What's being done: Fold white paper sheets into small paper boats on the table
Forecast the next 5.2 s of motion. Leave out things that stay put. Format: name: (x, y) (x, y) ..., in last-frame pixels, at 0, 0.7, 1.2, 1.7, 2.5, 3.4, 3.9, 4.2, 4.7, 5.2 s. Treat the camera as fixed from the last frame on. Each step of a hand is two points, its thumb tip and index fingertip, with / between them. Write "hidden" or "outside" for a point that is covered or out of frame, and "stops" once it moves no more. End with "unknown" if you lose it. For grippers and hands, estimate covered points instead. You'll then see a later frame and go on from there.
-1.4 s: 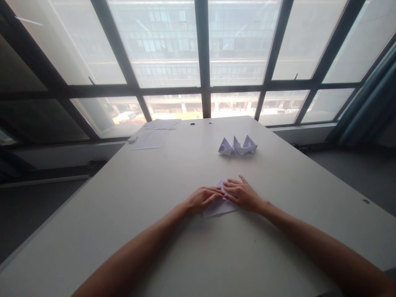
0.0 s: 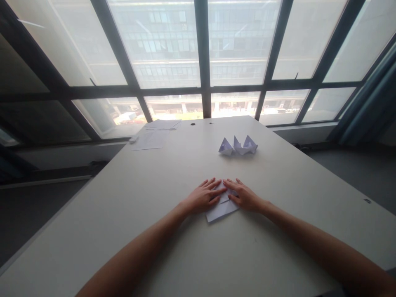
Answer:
left hand: (219, 199)/(227, 189) (219, 193)/(220, 178) (218, 195)/(222, 181) (217, 198)/(225, 188) (218, 198)/(227, 191) (217, 196)/(224, 184) (212, 208)/(219, 193) (219, 197)/(225, 185) (219, 206)/(223, 187) (218, 199)/(227, 197)

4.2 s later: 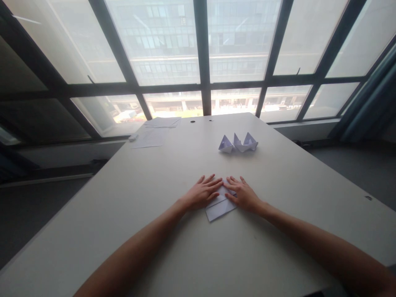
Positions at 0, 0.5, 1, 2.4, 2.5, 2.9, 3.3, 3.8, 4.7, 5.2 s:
folded white paper sheet: (221, 201) (222, 201) (222, 197) (231, 201) (230, 201) (230, 199) (228, 201) (228, 200) (223, 192) (223, 191)
left hand: (219, 194)/(225, 182) (219, 204)/(223, 184) (218, 197)/(227, 195) (220, 206)/(227, 204) (220, 207)/(226, 204) (220, 207)/(227, 203) (217, 192)/(225, 187) (218, 211)/(226, 190) (216, 192)/(220, 192) (211, 189)/(221, 185)
right hand: (227, 194)/(222, 183) (227, 194)/(222, 184) (225, 191)/(224, 181) (229, 189)/(222, 186) (229, 190)/(223, 185) (232, 184)/(225, 177) (229, 192)/(220, 183) (231, 191)/(223, 182) (234, 192)/(231, 196) (234, 187)/(229, 186)

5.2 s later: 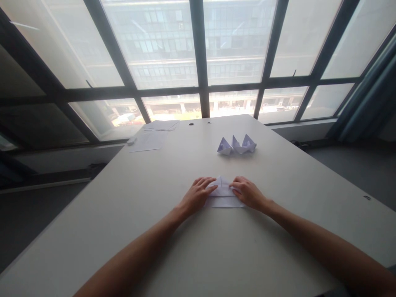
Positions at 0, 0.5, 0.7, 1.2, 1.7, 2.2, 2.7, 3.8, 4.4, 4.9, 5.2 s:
folded white paper sheet: (223, 193) (221, 191) (220, 189) (220, 187) (220, 187) (220, 187) (220, 186) (220, 184) (221, 181) (222, 189) (224, 190)
left hand: (210, 191)/(220, 187) (224, 207)/(226, 185) (222, 205)/(223, 183) (209, 192)/(212, 179) (212, 196)/(213, 179) (209, 194)/(212, 180) (209, 193)/(213, 180) (211, 188)/(210, 187) (205, 178)/(204, 175) (204, 184)/(203, 181) (217, 190)/(219, 178)
right hand: (234, 190)/(228, 188) (221, 204)/(218, 185) (222, 202)/(220, 182) (231, 192)/(228, 177) (231, 194)/(228, 177) (231, 194)/(229, 178) (232, 193)/(229, 178) (232, 187)/(232, 185) (240, 176)/(240, 174) (239, 178)/(237, 172) (237, 180)/(235, 172)

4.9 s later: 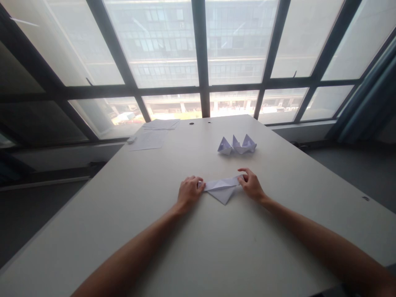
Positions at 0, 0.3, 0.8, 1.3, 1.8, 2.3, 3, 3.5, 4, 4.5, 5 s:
left hand: (204, 183)/(203, 181) (217, 190)/(218, 178) (226, 202)/(225, 184) (225, 202)/(225, 182) (225, 202)/(223, 183) (225, 203)/(223, 183) (225, 201)/(223, 181) (224, 201)/(223, 180) (216, 192)/(211, 176) (218, 193)/(213, 178) (209, 183)/(210, 177)
right hand: (239, 177)/(237, 172) (237, 180)/(235, 172) (227, 189)/(221, 178) (221, 199)/(220, 181) (221, 198)/(221, 181) (223, 195)/(224, 179) (220, 196)/(219, 179) (220, 195)/(220, 180) (222, 194)/(223, 179) (227, 190)/(226, 178) (228, 189)/(226, 179)

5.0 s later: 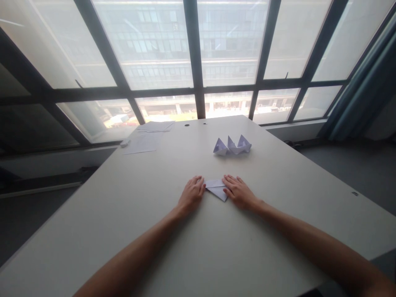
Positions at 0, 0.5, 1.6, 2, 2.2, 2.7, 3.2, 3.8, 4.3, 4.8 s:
folded white paper sheet: (216, 188) (220, 191) (219, 191) (224, 197) (225, 198) (224, 196) (222, 188) (217, 179) (220, 186) (218, 181)
left hand: (205, 185)/(206, 179) (206, 188)/(210, 186) (212, 192)/(215, 184) (216, 203)/(223, 195) (217, 203)/(224, 195) (216, 200)/(223, 190) (216, 193)/(222, 188) (214, 186)/(209, 191) (212, 185)/(207, 189) (206, 181)/(209, 176)
right hand: (224, 190)/(222, 180) (229, 183)/(227, 185) (227, 193)/(225, 183) (231, 194)/(228, 190) (229, 194)/(228, 190) (226, 189)/(224, 179) (226, 183)/(227, 172) (221, 194)/(214, 188) (229, 179)/(225, 176) (233, 179)/(226, 173)

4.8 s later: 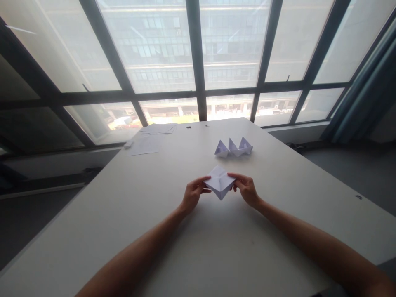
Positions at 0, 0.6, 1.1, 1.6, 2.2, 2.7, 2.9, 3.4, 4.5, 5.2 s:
folded white paper sheet: (220, 182) (219, 185) (215, 198) (217, 183) (215, 182) (216, 182) (217, 183) (215, 182) (218, 183) (224, 194)
left hand: (207, 182)/(210, 178) (208, 181)/(207, 175) (208, 181)/(207, 189) (213, 185)/(215, 181) (216, 188)/(210, 178) (214, 185)/(208, 175) (219, 193)/(204, 173) (219, 192)/(202, 170) (212, 186)/(214, 183) (216, 186)/(214, 179)
right hand: (234, 181)/(227, 175) (233, 182)/(228, 181) (229, 191)/(223, 192) (231, 183)/(226, 179) (227, 188)/(219, 186) (224, 193)/(222, 197) (224, 194)/(222, 197) (224, 196)/(222, 199) (223, 195)/(220, 189) (227, 184)/(225, 179)

